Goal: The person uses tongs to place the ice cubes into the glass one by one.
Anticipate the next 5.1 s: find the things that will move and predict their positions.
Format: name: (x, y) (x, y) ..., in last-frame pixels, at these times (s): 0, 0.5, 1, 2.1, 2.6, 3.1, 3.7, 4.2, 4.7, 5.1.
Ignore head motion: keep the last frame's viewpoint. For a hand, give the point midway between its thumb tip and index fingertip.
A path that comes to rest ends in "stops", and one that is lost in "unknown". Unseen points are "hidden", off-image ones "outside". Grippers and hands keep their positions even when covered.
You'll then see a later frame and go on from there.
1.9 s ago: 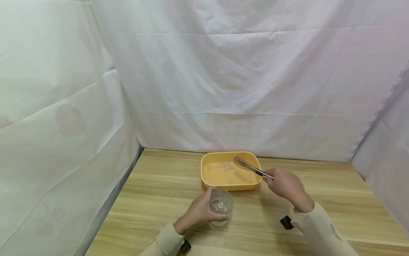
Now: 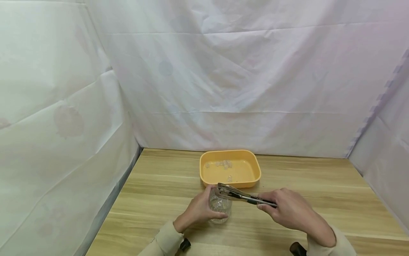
metal tongs: (245, 197) (249, 183) (255, 174) (252, 175) (248, 170) stops
right hand: (259, 210) (262, 196) (265, 185) (261, 184) (258, 180) (255, 181) (258, 181) stops

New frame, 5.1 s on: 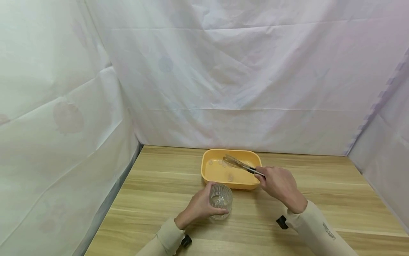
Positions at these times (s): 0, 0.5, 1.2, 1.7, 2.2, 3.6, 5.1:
metal tongs: (245, 167) (244, 172) (244, 181) (243, 184) (245, 183) (246, 167) (247, 169)
clear ice cube: (228, 159) (223, 164) (220, 173) (219, 177) hidden hidden hidden
right hand: (259, 179) (259, 185) (257, 191) (259, 197) (259, 196) (256, 179) (257, 179)

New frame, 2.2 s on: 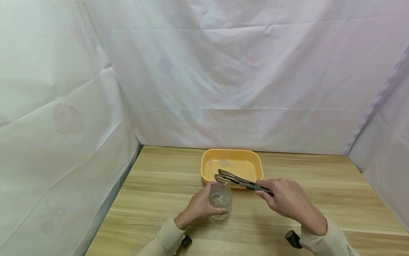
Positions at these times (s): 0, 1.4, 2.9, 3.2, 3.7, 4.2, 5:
metal tongs: (244, 183) (245, 167) (247, 168) (246, 167) (245, 168) (243, 170) (243, 183)
clear ice cube: (229, 165) (229, 165) (231, 162) (231, 161) (228, 160) (223, 162) (219, 175)
right hand: (258, 195) (256, 178) (257, 178) (258, 178) (257, 179) (257, 182) (255, 190)

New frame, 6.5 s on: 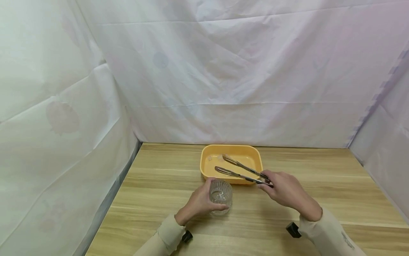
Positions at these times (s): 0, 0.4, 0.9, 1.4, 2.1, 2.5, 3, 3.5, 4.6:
metal tongs: (246, 173) (247, 166) (247, 160) (241, 158) (241, 161) (241, 160) (244, 159) (245, 159) (245, 170)
right hand: (261, 187) (262, 177) (256, 166) (250, 164) (251, 168) (254, 167) (256, 165) (260, 166) (260, 177)

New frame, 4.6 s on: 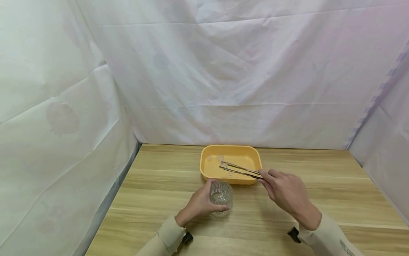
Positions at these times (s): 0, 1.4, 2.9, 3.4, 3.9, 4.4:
metal tongs: (245, 171) (243, 188) (242, 162) (239, 160) (234, 160) (236, 162)
clear ice cube: (224, 164) (221, 185) hidden hidden hidden hidden
right hand: (260, 178) (258, 198) (255, 172) (249, 168) (243, 168) (245, 170)

